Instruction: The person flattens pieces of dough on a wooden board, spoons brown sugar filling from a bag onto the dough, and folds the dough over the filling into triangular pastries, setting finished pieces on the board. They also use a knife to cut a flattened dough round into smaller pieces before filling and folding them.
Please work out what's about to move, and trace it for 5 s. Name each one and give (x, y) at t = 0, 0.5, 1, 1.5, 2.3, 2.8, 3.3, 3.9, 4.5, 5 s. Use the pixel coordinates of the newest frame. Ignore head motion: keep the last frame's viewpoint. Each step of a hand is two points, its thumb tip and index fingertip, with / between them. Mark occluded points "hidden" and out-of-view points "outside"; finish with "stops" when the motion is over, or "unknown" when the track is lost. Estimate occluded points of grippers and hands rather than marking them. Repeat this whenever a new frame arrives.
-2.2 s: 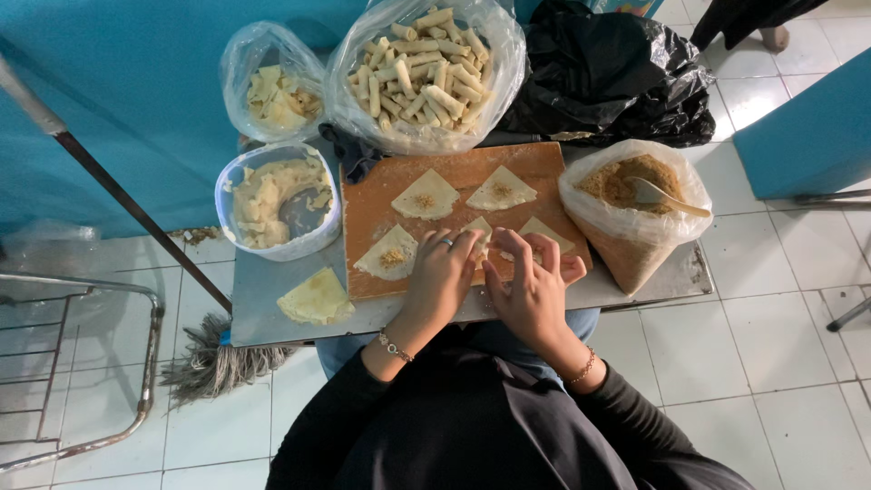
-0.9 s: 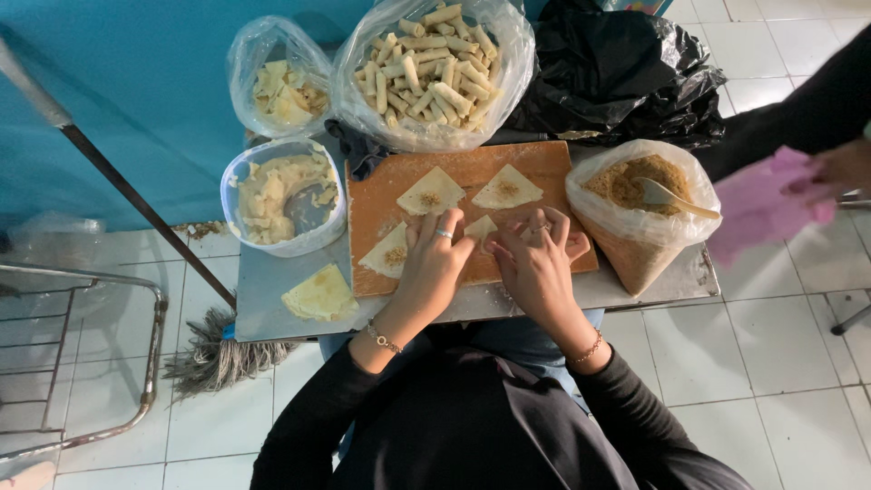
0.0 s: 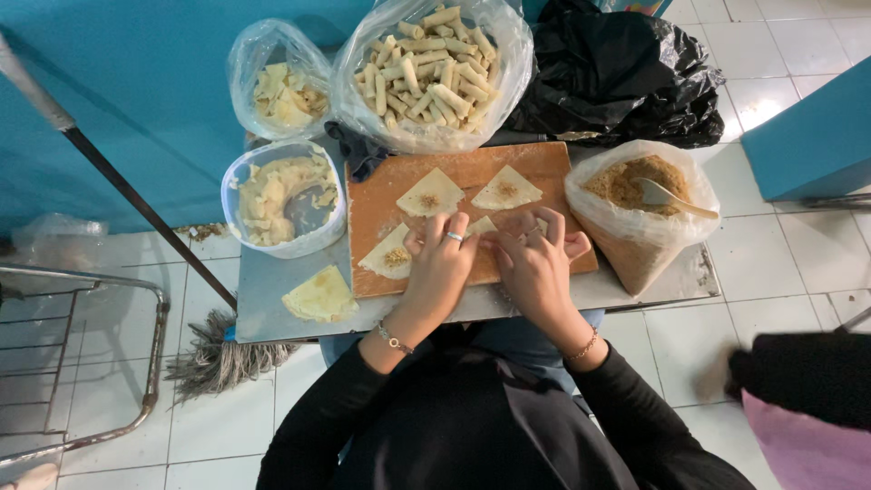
filled triangular dough wrapper: (480, 230) (483, 226) (486, 224) (479, 209) hidden hidden hidden hidden hidden hidden
filled triangular dough wrapper: (391, 255) (391, 255) (391, 255) (396, 253) (404, 252) (407, 247) (406, 243) (404, 239) stops
left hand: (472, 247)/(472, 236) (463, 256)/(474, 225) (471, 247)/(474, 212) (421, 253)/(432, 213) (380, 264)/(373, 258) (398, 257)/(404, 236) (397, 273)/(404, 256) (402, 257)/(401, 248) (400, 263)/(397, 253) (400, 251)/(396, 245)
right hand: (495, 247)/(490, 234) (494, 240)/(489, 226) (499, 241)/(488, 214) (494, 217)/(489, 211) (430, 263)/(438, 245) (424, 263)/(423, 229) (423, 273)/(419, 237) (415, 258)/(415, 246) (419, 261)/(405, 248) (414, 256)/(407, 245)

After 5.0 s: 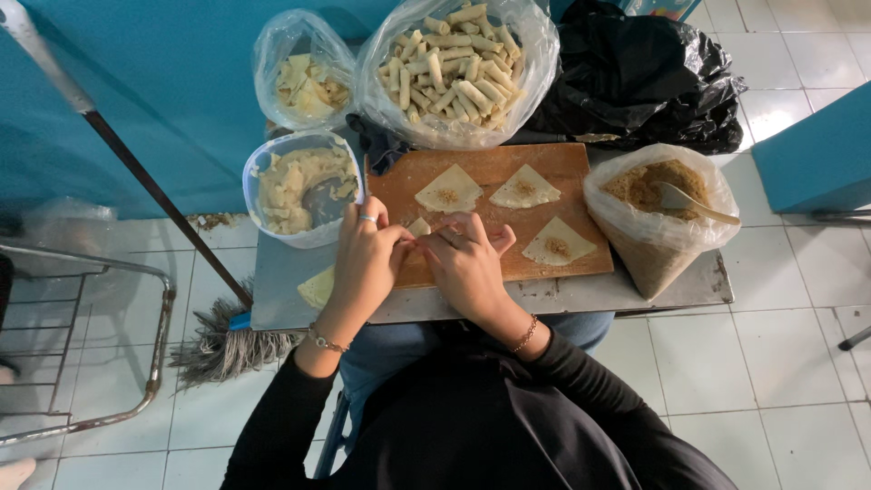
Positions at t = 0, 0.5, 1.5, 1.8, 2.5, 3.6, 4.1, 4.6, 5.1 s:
filled triangular dough wrapper: (418, 230) (420, 227) (416, 216) (423, 171) hidden hidden hidden hidden hidden
left hand: (412, 246)/(408, 241) (407, 241)/(409, 234) (400, 246)/(410, 209) (401, 249)/(401, 225) (536, 252)/(533, 240) (550, 267)/(555, 236) (544, 252)/(541, 245) (545, 245)/(541, 235) (533, 250)/(535, 245)
right hand: (425, 252)/(420, 241) (423, 251)/(421, 238) (432, 237)/(428, 229) (437, 177)/(440, 173) (579, 253)/(585, 245) (569, 260)/(584, 215) (563, 264)/(577, 218) (567, 245)/(565, 239) (564, 256)/(563, 238)

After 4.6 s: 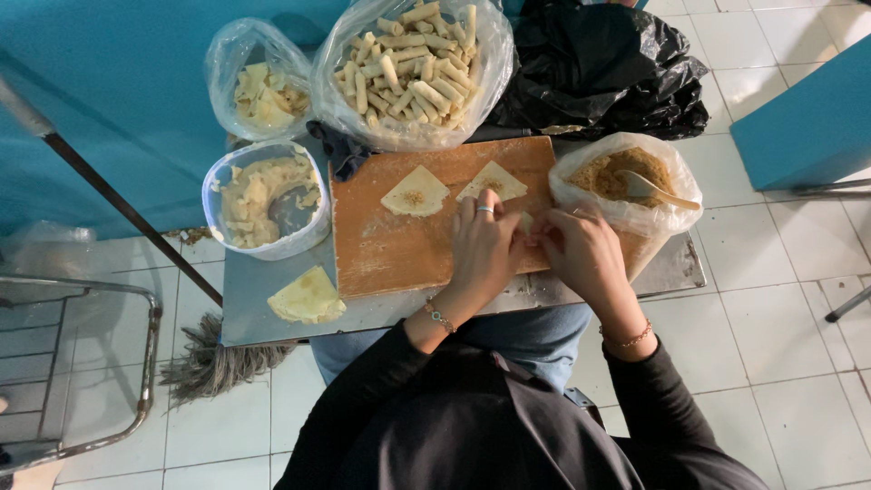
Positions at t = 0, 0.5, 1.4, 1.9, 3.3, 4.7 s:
left hand: (522, 239)/(519, 230) (512, 245)/(513, 239) (510, 246)/(510, 230) (506, 248)/(509, 225) (470, 192)/(476, 182) (487, 178)/(486, 174)
right hand: (544, 238)/(542, 232) (542, 249)/(539, 231) (538, 234)/(530, 218) (532, 234)/(527, 205) (517, 188)/(524, 179) (508, 183)/(506, 173)

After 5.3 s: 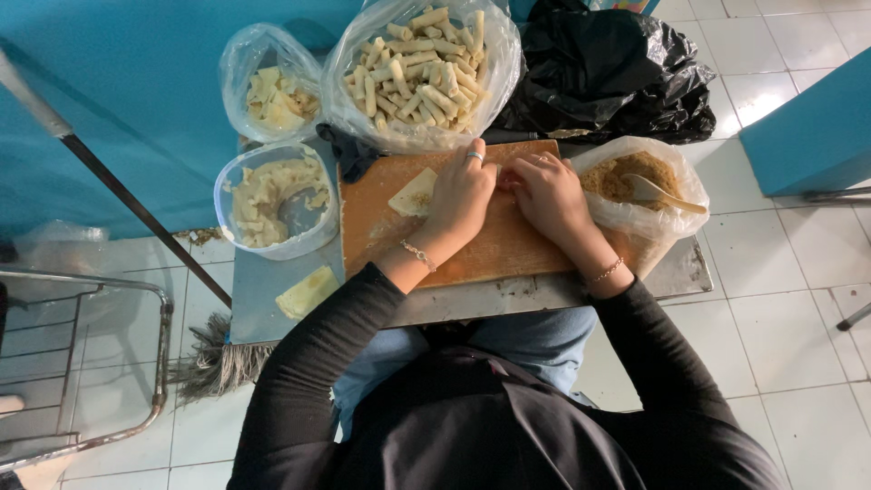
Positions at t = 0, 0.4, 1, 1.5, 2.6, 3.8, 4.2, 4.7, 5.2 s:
filled triangular dough wrapper: (502, 178) (503, 177) (501, 170) (465, 206) hidden hidden hidden hidden hidden
filled triangular dough wrapper: (414, 196) (414, 196) (414, 196) (414, 196) (434, 202) (441, 227) stops
left hand: (486, 180)/(485, 178) (485, 178)/(484, 178) (487, 166)/(483, 147) (404, 201)/(399, 199) (414, 204)/(408, 201) (438, 253)/(454, 223) (438, 239)/(440, 226) (439, 241)/(437, 237) (432, 238)/(432, 233)
right hand: (515, 184)/(513, 176) (513, 179)/(509, 169) (511, 178)/(501, 166) (484, 193)/(481, 188) (454, 193)/(467, 163) (459, 259)/(479, 198) (463, 239)/(460, 233) (452, 250)/(455, 236) (460, 235)/(454, 231)

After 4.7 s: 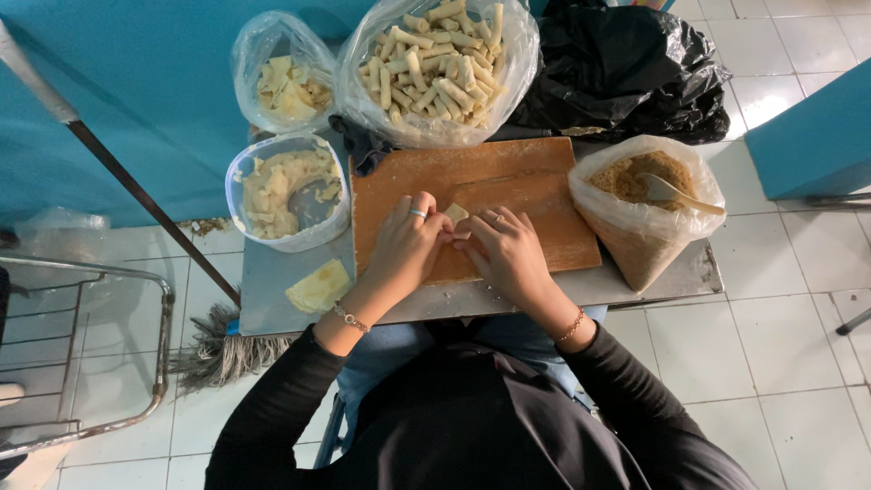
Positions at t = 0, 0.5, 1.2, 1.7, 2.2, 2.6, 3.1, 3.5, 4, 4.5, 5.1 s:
plain pale dough wrapper: (318, 287) (318, 287) (318, 287) (318, 287) (318, 287) (328, 293) (356, 286) (453, 258) (530, 237) (539, 237) (539, 237)
plain pale dough wrapper: hidden hidden hidden hidden hidden hidden hidden (423, 265) (470, 241) (461, 249) (448, 252)
left hand: (446, 236)/(444, 232) (439, 233)/(440, 228) (436, 238)/(448, 208) (440, 228)/(448, 196) (331, 279)/(327, 258) (328, 296)/(310, 282) (356, 276)/(352, 263) (443, 266)/(437, 234) (460, 246)/(463, 222) (445, 236)/(439, 207) (488, 201)/(491, 185)
right hand: (460, 246)/(463, 232) (467, 231)/(462, 227) (462, 231)/(462, 219) (468, 219)/(460, 204) (451, 207)/(451, 197) (447, 195)/(446, 130) (366, 311)/(368, 284) (470, 250)/(466, 246) (528, 255)/(532, 241) (572, 147)/(577, 151) (597, 118)/(582, 102)

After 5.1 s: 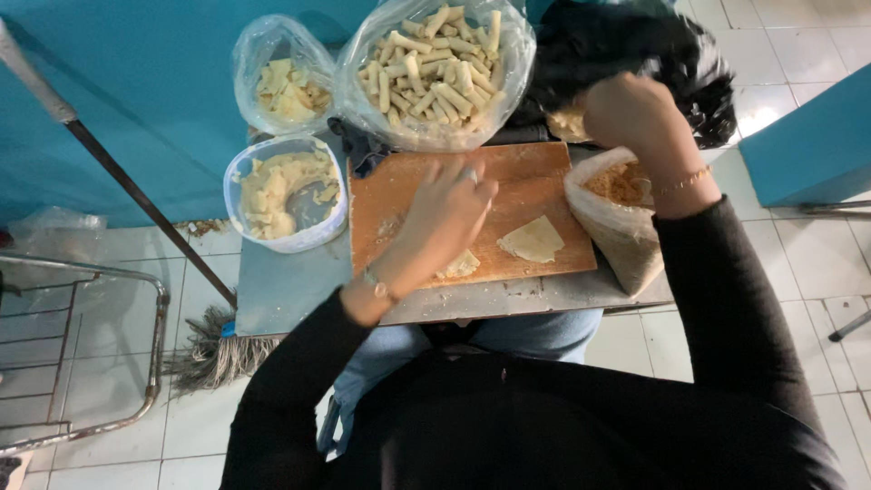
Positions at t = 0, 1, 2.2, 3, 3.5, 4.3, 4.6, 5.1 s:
left hand: (484, 204)/(488, 189) (452, 302)/(453, 270) (455, 295)/(449, 256) (456, 294)/(454, 254) (456, 294)/(456, 255) (455, 297)/(450, 262) (426, 294)/(427, 266) (273, 272)/(272, 235)
right hand: (593, 124)/(579, 108) (360, 200)/(333, 191) (465, 225)/(441, 186) (488, 261)/(459, 221) (485, 269)/(466, 242) (467, 270)/(458, 251) (442, 258)/(426, 233) (305, 239)/(302, 226)

